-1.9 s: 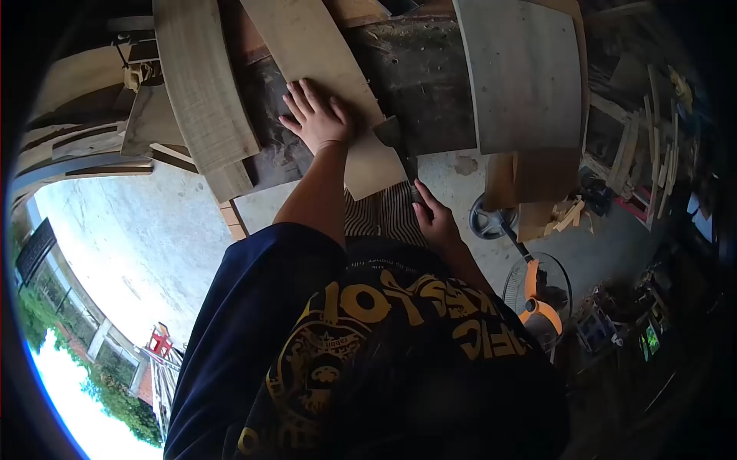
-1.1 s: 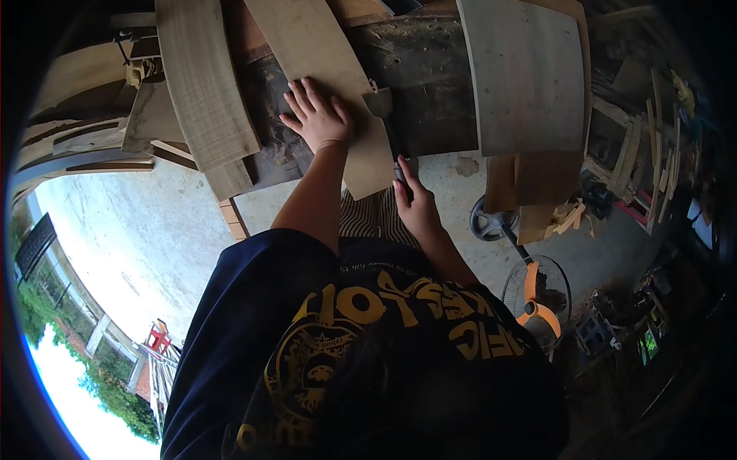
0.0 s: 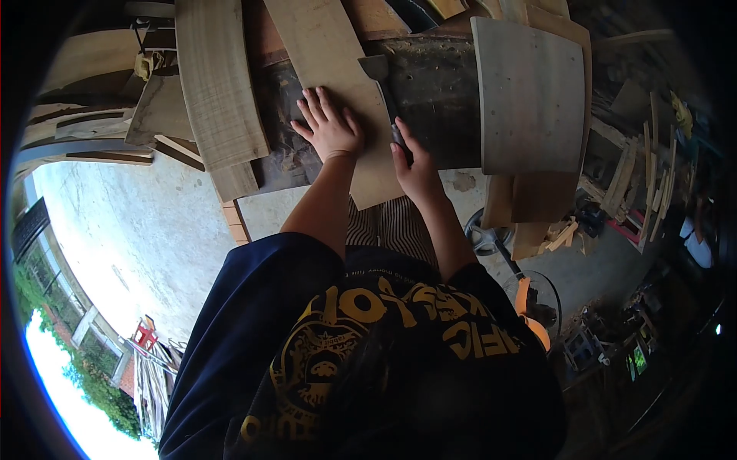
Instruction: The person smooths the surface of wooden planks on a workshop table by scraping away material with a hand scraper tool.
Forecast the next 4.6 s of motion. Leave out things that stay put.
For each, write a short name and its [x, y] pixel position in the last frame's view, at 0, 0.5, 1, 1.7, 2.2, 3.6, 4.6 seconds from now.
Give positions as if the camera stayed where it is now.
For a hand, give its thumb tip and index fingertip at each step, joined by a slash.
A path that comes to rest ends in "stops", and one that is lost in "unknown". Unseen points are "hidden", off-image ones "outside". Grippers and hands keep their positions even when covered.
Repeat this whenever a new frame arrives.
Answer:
metal hand scraper: [386, 99] [379, 96] [375, 82] [424, 223] [425, 236] [405, 194] [412, 211]
long narrow light wooden plank: hidden hidden [330, 74] [332, 79] [341, 83] [341, 89] hidden
right hand: [395, 150]/[401, 122] [392, 143]/[395, 115] [391, 127]/[393, 99] [435, 270]/[441, 245] [431, 282]/[441, 259] [414, 241]/[419, 216] [424, 258]/[426, 233]

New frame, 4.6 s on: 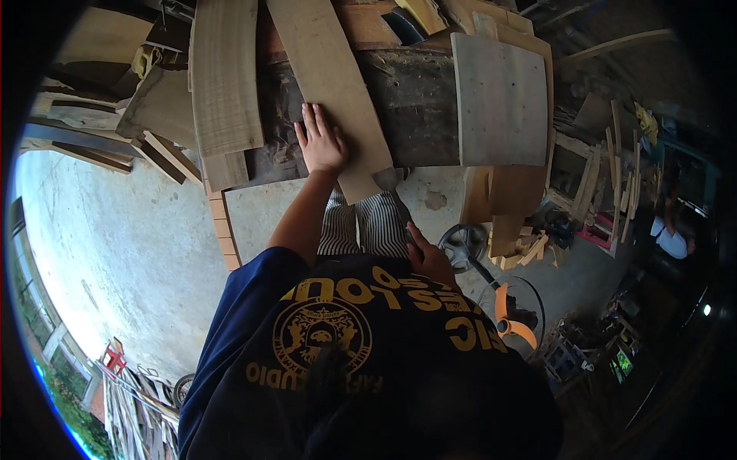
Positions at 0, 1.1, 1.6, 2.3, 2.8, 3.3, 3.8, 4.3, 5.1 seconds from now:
metal hand scraper: [397, 202] [381, 149] [370, 122] [355, 86] [369, 120] [322, 12] [327, 13] [317, 5] outside
long narrow light wooden plank: hidden [329, 79] hidden hidden hidden hidden [324, 65] stops
right hand: [411, 247]/[412, 223] [388, 196]/[392, 172] [381, 164]/[384, 141] [368, 121]/[369, 98] [384, 165]/[384, 140] [334, 41]/[335, 24] [338, 41]/[340, 25] [329, 33]/[332, 19] [314, 9]/outside

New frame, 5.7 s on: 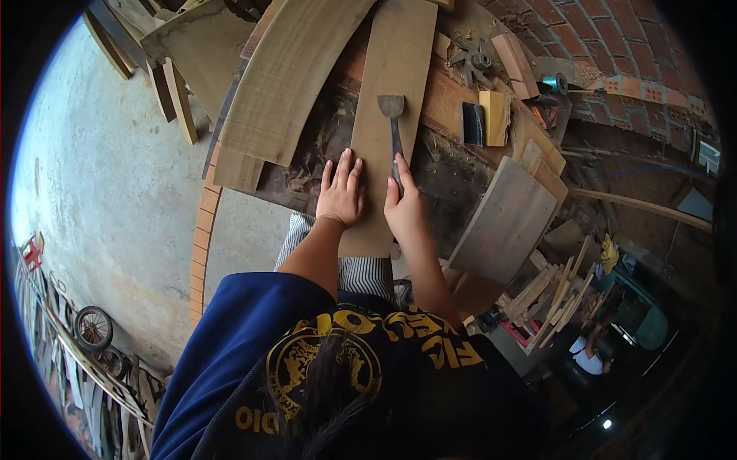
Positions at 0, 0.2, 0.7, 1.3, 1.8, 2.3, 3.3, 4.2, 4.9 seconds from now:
metal hand scraper: [395, 132] [402, 67] [410, 42] [409, 36] [397, 52] [391, 41] [383, 93] [368, 285] [364, 254]
long narrow light wooden plank: hidden hidden hidden hidden hidden [381, 115] [385, 120] [390, 132] [387, 143]
right hand: [392, 180]/[402, 154] [399, 107]/[407, 90] [405, 75]/[413, 59] [404, 64]/[413, 48] [392, 85]/[403, 65] [386, 71]/[396, 51] [378, 132]/[388, 111] [373, 324]/[376, 304] [364, 293]/[371, 272]

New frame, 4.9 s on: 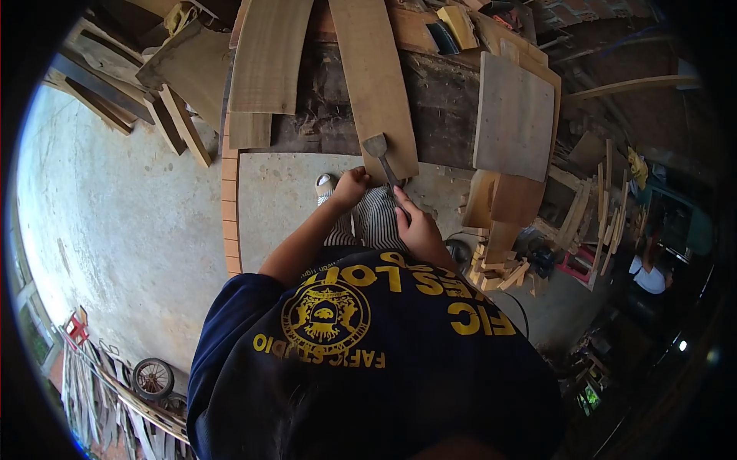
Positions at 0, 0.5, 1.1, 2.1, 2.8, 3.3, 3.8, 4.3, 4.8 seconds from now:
metal hand scraper: [385, 168] [380, 150] [372, 111] [361, 63] [355, 28] [346, 3] [418, 165] [429, 216] [422, 199]
long narrow light wooden plank: [375, 77] [375, 77] [376, 75] [374, 73] [369, 68] [366, 71] [372, 88] stops
left hand: [367, 178]/[372, 174] [380, 183]/[377, 177] [382, 185]/[374, 178] [380, 192]/[370, 182] [380, 190]/[372, 180] [365, 187]/[359, 182] [371, 181]/[362, 175] [373, 175]/[368, 169] [368, 175]/[364, 170]
right hand: [397, 209]/[397, 185] [389, 193]/[391, 168] [381, 149]/[383, 127] [367, 98]/[368, 80] [362, 51]/[363, 36] [357, 22]/[354, 6] [430, 204]/[431, 181] [435, 254]/[440, 233] [426, 235]/[431, 216]

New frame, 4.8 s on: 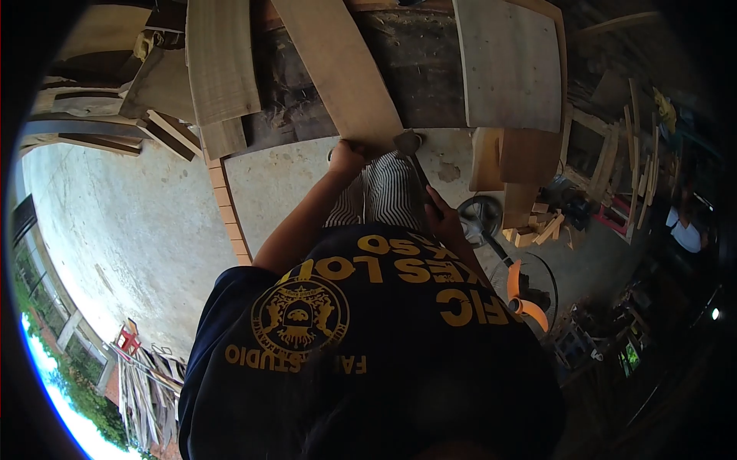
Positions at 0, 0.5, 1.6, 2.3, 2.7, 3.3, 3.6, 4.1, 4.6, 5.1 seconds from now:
metal hand scraper: [417, 169] [419, 169] [413, 162] [407, 139] [399, 121] [399, 118] [391, 103] [385, 85] [369, 57] [362, 47]
long narrow light wooden plank: [342, 63] [341, 65] [333, 51] hidden hidden [328, 42] [329, 44] stops
left hand: [358, 150]/[354, 146] [371, 152]/[338, 90] [370, 155]/[338, 86] unknown
right hand: [426, 208]/[429, 186] [428, 208]/[431, 186] [424, 202]/[426, 179] [421, 185]/[422, 160] [409, 174]/[412, 149] [411, 164]/[414, 140] [401, 145]/[404, 121] [398, 124]/[401, 101] [379, 96]/[382, 74] [375, 90]/[376, 71]

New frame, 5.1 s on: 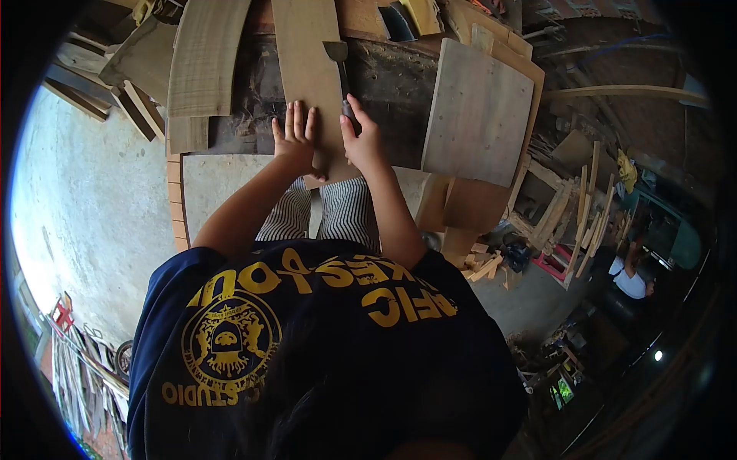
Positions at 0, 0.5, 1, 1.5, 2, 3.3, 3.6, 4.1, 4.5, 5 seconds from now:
metal hand scraper: [342, 76] [342, 72] [345, 69] [341, 41] [338, 18] outside outside outside outside outside
long narrow light wooden plank: [311, 69] [310, 66] [309, 62] hidden hidden [307, 56] hidden hidden hidden [310, 51]
right hand: [342, 121]/[348, 102] [344, 112]/[350, 90] [345, 107]/[350, 87] [340, 80]/[345, 61] [335, 52]/[340, 37] [329, 27]/[337, 12] [327, 6]/outside [326, 3]/outside outside [327, 2]/outside

